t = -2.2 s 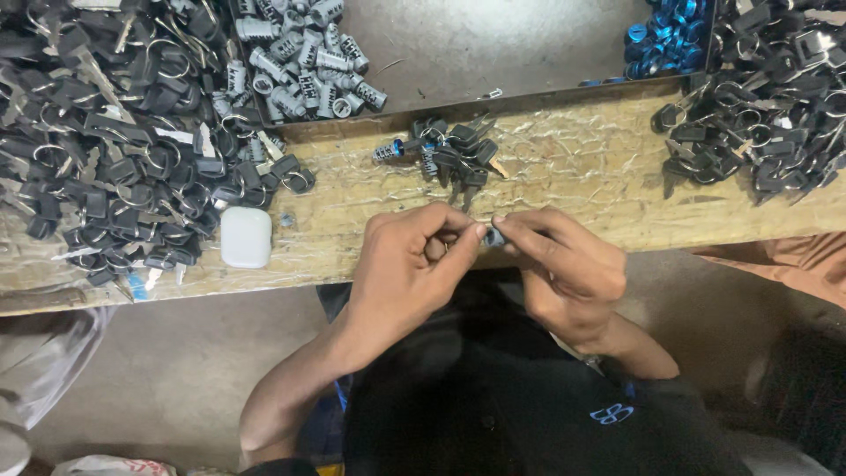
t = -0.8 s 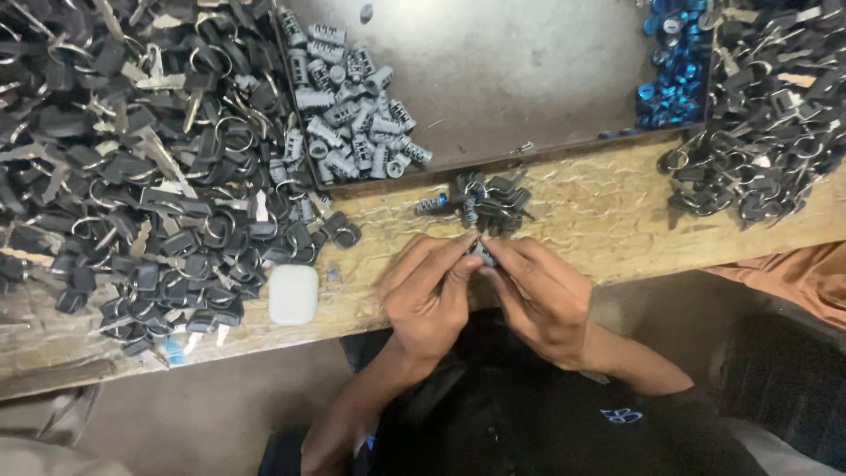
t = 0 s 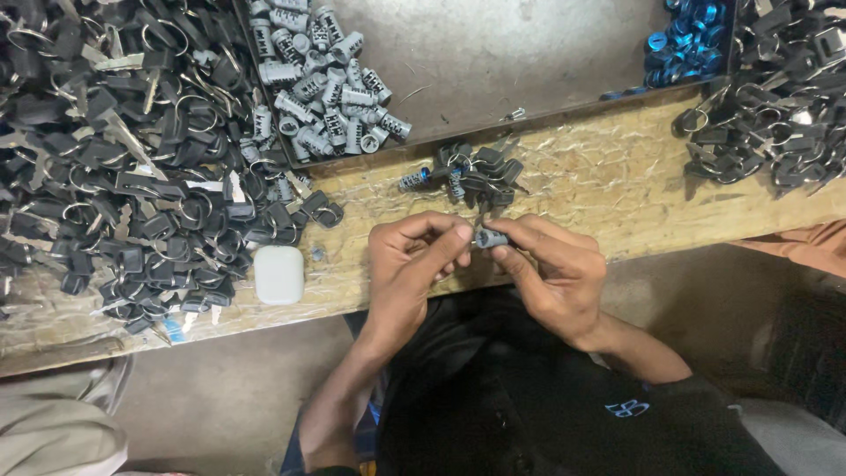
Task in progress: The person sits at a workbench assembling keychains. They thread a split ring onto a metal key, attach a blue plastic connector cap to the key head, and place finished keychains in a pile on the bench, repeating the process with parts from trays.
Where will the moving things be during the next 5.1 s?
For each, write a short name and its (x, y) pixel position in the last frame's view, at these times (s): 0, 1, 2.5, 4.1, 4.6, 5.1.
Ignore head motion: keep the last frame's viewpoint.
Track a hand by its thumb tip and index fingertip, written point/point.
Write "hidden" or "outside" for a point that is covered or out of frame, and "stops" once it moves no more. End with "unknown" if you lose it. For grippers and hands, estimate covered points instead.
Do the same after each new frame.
grey lock cylinder: (489, 238) (491, 245) (489, 240) (407, 222) (423, 232) (420, 236)
left hand: (461, 232)/(470, 235) (470, 239)/(467, 241) (469, 231)/(474, 234) (402, 219)/(398, 209) (417, 230)/(412, 219) (415, 232)/(410, 223)

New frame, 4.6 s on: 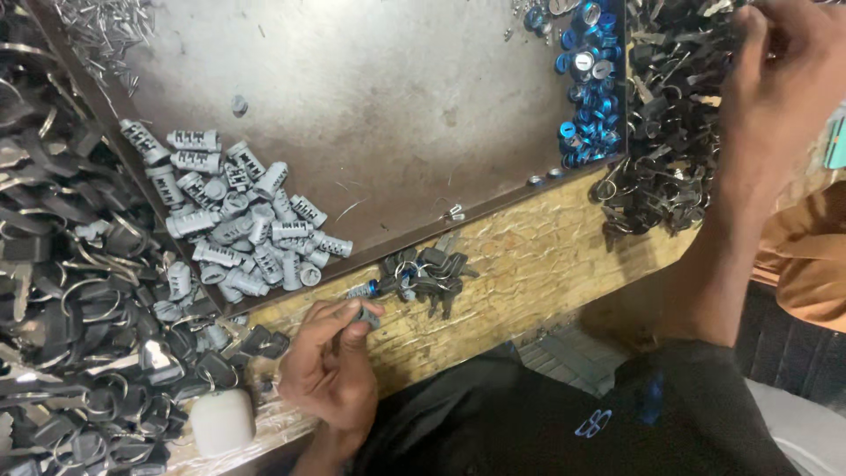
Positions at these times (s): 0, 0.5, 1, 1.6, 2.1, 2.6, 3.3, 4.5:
grey lock cylinder: (369, 317) (366, 321) (373, 320) (377, 315) (385, 308) (440, 366) (440, 365) (385, 318)
bunch of black-headed keys: (427, 276) (427, 276) (427, 276) (427, 276) (427, 276) (427, 276) (427, 276) (437, 316)
blue metal cap: hidden hidden hidden (473, 119) (458, 177) (446, 346) (438, 341) (391, 311)
left hand: (361, 316)/(355, 305) (361, 319)/(353, 309) (368, 319)/(359, 310) (371, 316)/(363, 302) (386, 309)/(383, 297) (443, 354)/(438, 347) (443, 351)/(433, 332) (396, 318)/(390, 301)
right hand: (741, 34)/(743, 31) (553, 7)/outside (550, 14)/outside (512, 132)/(508, 91) (468, 198)/(470, 190) (459, 350)/(455, 336) (455, 374)/(448, 340) (436, 301)/(445, 288)

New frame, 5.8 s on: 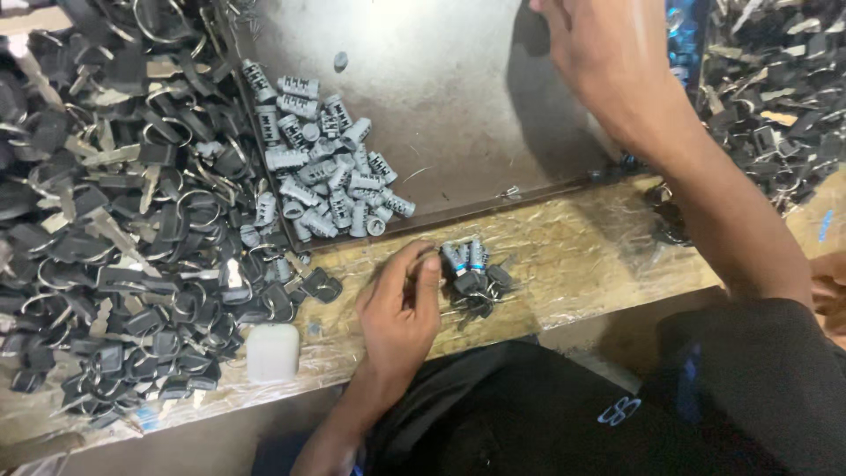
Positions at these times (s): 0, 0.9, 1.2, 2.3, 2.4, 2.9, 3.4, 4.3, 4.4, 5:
left hand: (434, 260)/(425, 243) (444, 257)/(442, 250) (449, 253)/(447, 249) (467, 285)/(471, 288) (463, 283)/(469, 287) (444, 278)/(443, 280) (433, 269)/(433, 273) (446, 290)/(454, 281) (449, 289)/(457, 282) (442, 276)/(441, 271)

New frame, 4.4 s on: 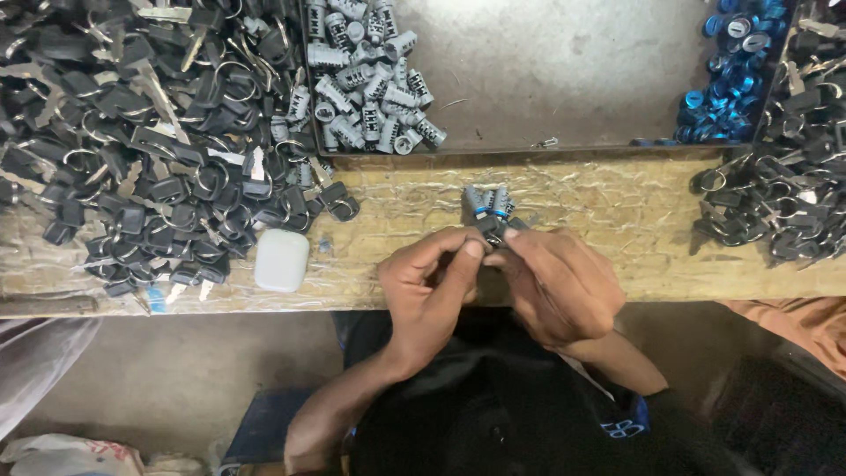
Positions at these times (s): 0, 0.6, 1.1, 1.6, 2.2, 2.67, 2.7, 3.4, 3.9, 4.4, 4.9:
grey lock cylinder: hidden hidden hidden (521, 260) (507, 256) (486, 282) (486, 279) (436, 230) (519, 298) (489, 337) (450, 314)
blue metal cap: hidden hidden hidden hidden hidden hidden hidden hidden (535, 294) (497, 325) (456, 310)
left hand: (472, 248)/(482, 243) (468, 234)/(468, 229) (453, 217)/(464, 220) (491, 254)/(505, 263) (494, 256)/(487, 257) (484, 274)/(482, 270) (478, 269)/(477, 264) (432, 229)/(428, 218) (513, 298)/(507, 288) (490, 328)/(489, 312) (465, 311)/(461, 296)
right hand: (499, 247)/(504, 238) (513, 151)/(512, 138) (577, 145)/(573, 106) (525, 266)/(532, 246) (514, 271)/(520, 250) (470, 321)/(489, 276) (507, 283)/(521, 247) (722, 86)/(730, 58) (556, 286)/(561, 275) (495, 358)/(505, 317) (507, 306)/(492, 304)

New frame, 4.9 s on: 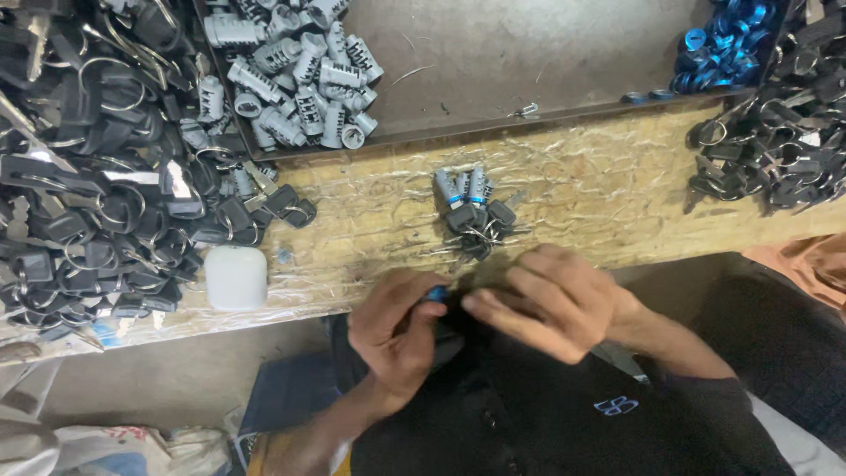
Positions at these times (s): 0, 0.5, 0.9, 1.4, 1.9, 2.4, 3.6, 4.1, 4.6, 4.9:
bunch of black-headed keys: (477, 218) (540, 231) (534, 224) (500, 220) (479, 222) (487, 208) (480, 169) stops
grey lock cylinder: (431, 297) (435, 246) (454, 217) (415, 218) (422, 226) hidden hidden hidden hidden hidden
blue metal cap: (438, 292) (443, 248) (464, 220) (431, 221) (434, 228) (458, 216) hidden (530, 154) stops
left hand: (447, 293)/(441, 277) (445, 246)/(451, 231) (471, 223)/(473, 201) (431, 228)/(433, 210) (431, 228)/(434, 217) (455, 219)/(464, 193) (426, 207)/(437, 200) (418, 190)/(418, 186) (461, 225)/(470, 221) (467, 229)/(473, 228)
right hand: (491, 282)/(474, 285) (598, 249)/(562, 238) (528, 221)/(532, 198) (484, 228)/(489, 210) (466, 232)/(476, 211) (483, 245)/(493, 195) (469, 128)/(457, 103) outside (502, 236)/(496, 230) (499, 228)/(488, 223)

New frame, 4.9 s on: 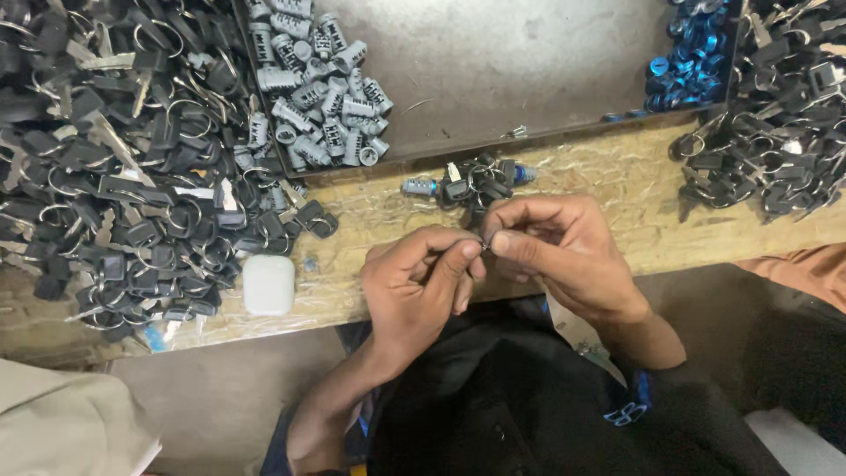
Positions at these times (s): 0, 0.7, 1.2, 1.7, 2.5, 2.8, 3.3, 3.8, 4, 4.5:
grey lock cylinder: hidden hidden hidden hidden hidden hidden hidden hidden (435, 74) (464, 37)
left hand: (472, 245)/(478, 244) (420, 240)/(424, 241) (430, 237)/(430, 237) (472, 256)/(484, 249) (461, 260)/(469, 253) (479, 249)/(493, 242) (471, 244)/(480, 233) (458, 219)/(459, 218) (447, 216)/(451, 217) (438, 214)/(440, 216)
right hand: (501, 243)/(491, 240) outside outside (488, 257)/(501, 253) (485, 263)/(486, 250) (494, 258)/(479, 239) (488, 247)/(452, 223) (420, 81)/(382, 14) (471, 44)/outside (454, 47)/(444, 13)

